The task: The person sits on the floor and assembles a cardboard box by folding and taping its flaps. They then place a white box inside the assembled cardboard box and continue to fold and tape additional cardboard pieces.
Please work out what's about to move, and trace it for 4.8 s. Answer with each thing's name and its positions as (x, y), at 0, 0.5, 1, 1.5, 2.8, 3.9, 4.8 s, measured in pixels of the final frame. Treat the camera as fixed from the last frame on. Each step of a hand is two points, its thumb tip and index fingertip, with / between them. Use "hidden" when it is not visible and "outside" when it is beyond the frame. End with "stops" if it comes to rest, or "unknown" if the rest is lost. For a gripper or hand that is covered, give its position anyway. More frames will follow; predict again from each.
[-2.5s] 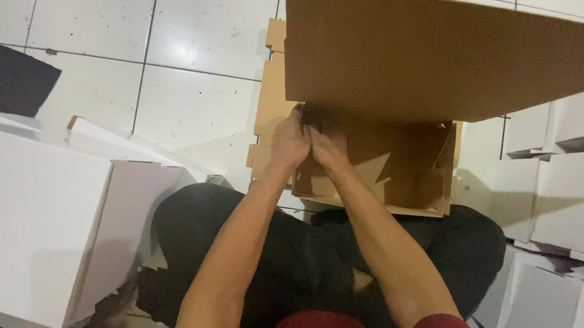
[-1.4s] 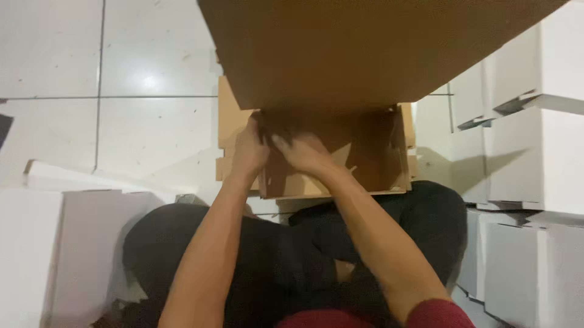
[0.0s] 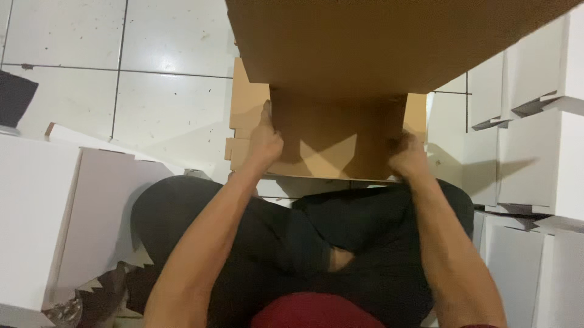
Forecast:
white cardboard box with brown interior: (338, 114) (335, 103) (337, 99) (337, 98) (337, 101) stops
left hand: (273, 135)/(265, 106) (270, 122)/(267, 90) (274, 99)/(240, 89) (255, 58)/(243, 66) (248, 75)/(243, 72) (251, 99)/(251, 99) (254, 92)/(253, 98)
right hand: (396, 162)/(394, 154) (384, 136)/(389, 115) (395, 112)/(416, 101) (437, 72)/(443, 67) (426, 67)/(429, 88) (418, 82)/(420, 97) (435, 75)/(421, 84)

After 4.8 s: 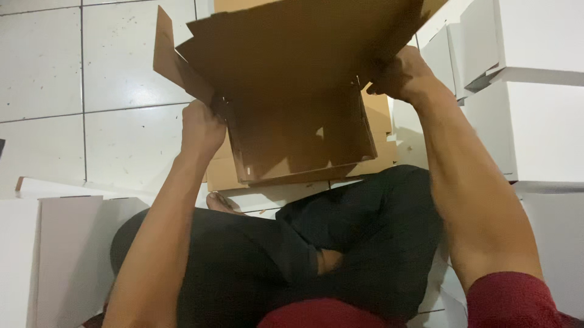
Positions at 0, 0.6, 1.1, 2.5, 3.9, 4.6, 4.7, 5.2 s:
white cardboard box with brown interior: (297, 109) (300, 120) (308, 135) (308, 144) stops
left hand: (212, 113)/(212, 119) (213, 125)/(224, 116) (212, 140)/(220, 108) (236, 135)/(224, 147) (234, 153)/(224, 150) (239, 162)/(233, 164) (239, 162)/(231, 163) (234, 162)/(230, 151)
right hand: (378, 69)/(368, 79) (374, 91)/(363, 85) (372, 125)/(366, 89) (364, 141)/(358, 98) (367, 138)/(360, 100) (358, 134)/(360, 98) stops

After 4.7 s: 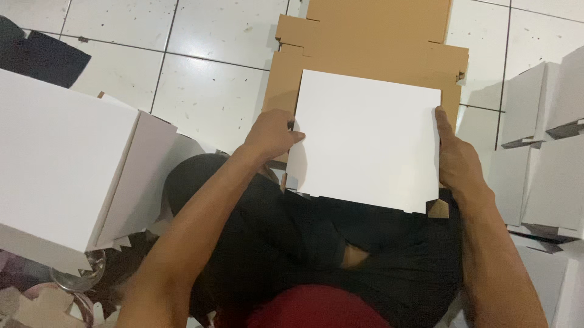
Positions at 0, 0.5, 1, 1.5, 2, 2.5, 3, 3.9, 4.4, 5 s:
white cardboard box with brown interior: (369, 140) (367, 141) (371, 129) (366, 130) (364, 131) (367, 130) (369, 128) (368, 124) (374, 127) (371, 129)
left hand: (301, 135)/(293, 135) (300, 134)/(295, 123) (291, 131)/(305, 113) (295, 128)/(304, 112) (289, 130)/(294, 115) (294, 124)/(301, 115) (299, 108)/(303, 107) (305, 133)/(304, 110) (299, 128)/(303, 116) (299, 121)/(296, 104)
right hand: (428, 145)/(441, 109) (430, 143)/(439, 106) (453, 133)/(446, 103) (353, 187)/(335, 141) (360, 183)/(336, 139) (364, 180)/(338, 139) (364, 184)/(340, 139) (363, 176)/(341, 133) (360, 177)/(343, 135) (360, 183)/(341, 139)

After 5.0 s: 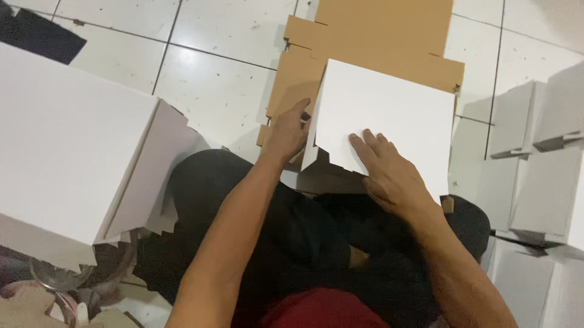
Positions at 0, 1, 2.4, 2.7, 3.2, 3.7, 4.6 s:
white cardboard box with brown interior: (383, 130) (381, 130) (383, 130) (379, 125) (378, 113) (376, 111) (372, 114)
left hand: (311, 119)/(308, 102) (311, 110)/(316, 100) (327, 110)/(319, 102) (340, 108)/(315, 89) (339, 94)/(315, 75) (341, 94)/(315, 76) (318, 152)/(308, 130)
right hand: (370, 182)/(355, 139) (360, 185)/(346, 140) (397, 151)/(416, 127) (425, 132)/(444, 132) (451, 172)/(434, 173) (419, 180)/(425, 170) (432, 168)/(427, 175)

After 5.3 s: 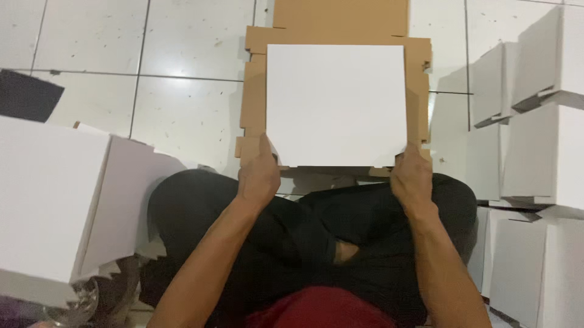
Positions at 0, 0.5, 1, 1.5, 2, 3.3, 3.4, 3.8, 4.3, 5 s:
white cardboard box with brown interior: (337, 106) (340, 107) (340, 100) (339, 102) (340, 100) (339, 93) stops
left hand: (271, 166)/(262, 139) (289, 156)/(270, 129) (283, 150)/(281, 127) (282, 150)/(284, 129) (281, 149)/(286, 120) (284, 146)/(289, 121) (285, 145)/(290, 121) (287, 143)/(294, 120) (282, 129)/(291, 121) (283, 119)/(295, 113)
right hand: (405, 157)/(403, 153) (406, 153)/(409, 136) (402, 156)/(408, 133) (402, 157)/(404, 156) (404, 162)/(407, 152) (405, 146)/(413, 138) (407, 144)/(436, 114) (410, 116)/(409, 112) (409, 120)/(402, 92) (422, 130)/(408, 96)

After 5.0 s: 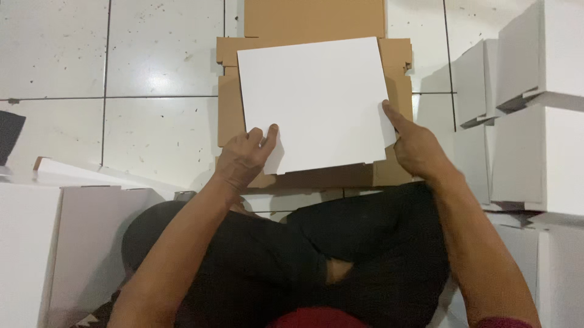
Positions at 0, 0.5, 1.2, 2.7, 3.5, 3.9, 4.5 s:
white cardboard box with brown interior: (316, 106) (314, 109) (313, 95) (316, 131) (316, 133) (316, 130) (320, 133)
left hand: (259, 138)/(271, 132) (256, 141)/(271, 129) (272, 142)/(273, 120) (269, 168)/(288, 138) (287, 113)/(243, 83) (281, 104)/(243, 87) (290, 190)/(267, 128)
right hand: (405, 141)/(388, 105) (359, 143)/(386, 105) (359, 136)/(383, 102) (364, 169)/(378, 147) (361, 111)/(388, 87) (367, 116)/(375, 110) (371, 134)/(383, 139)

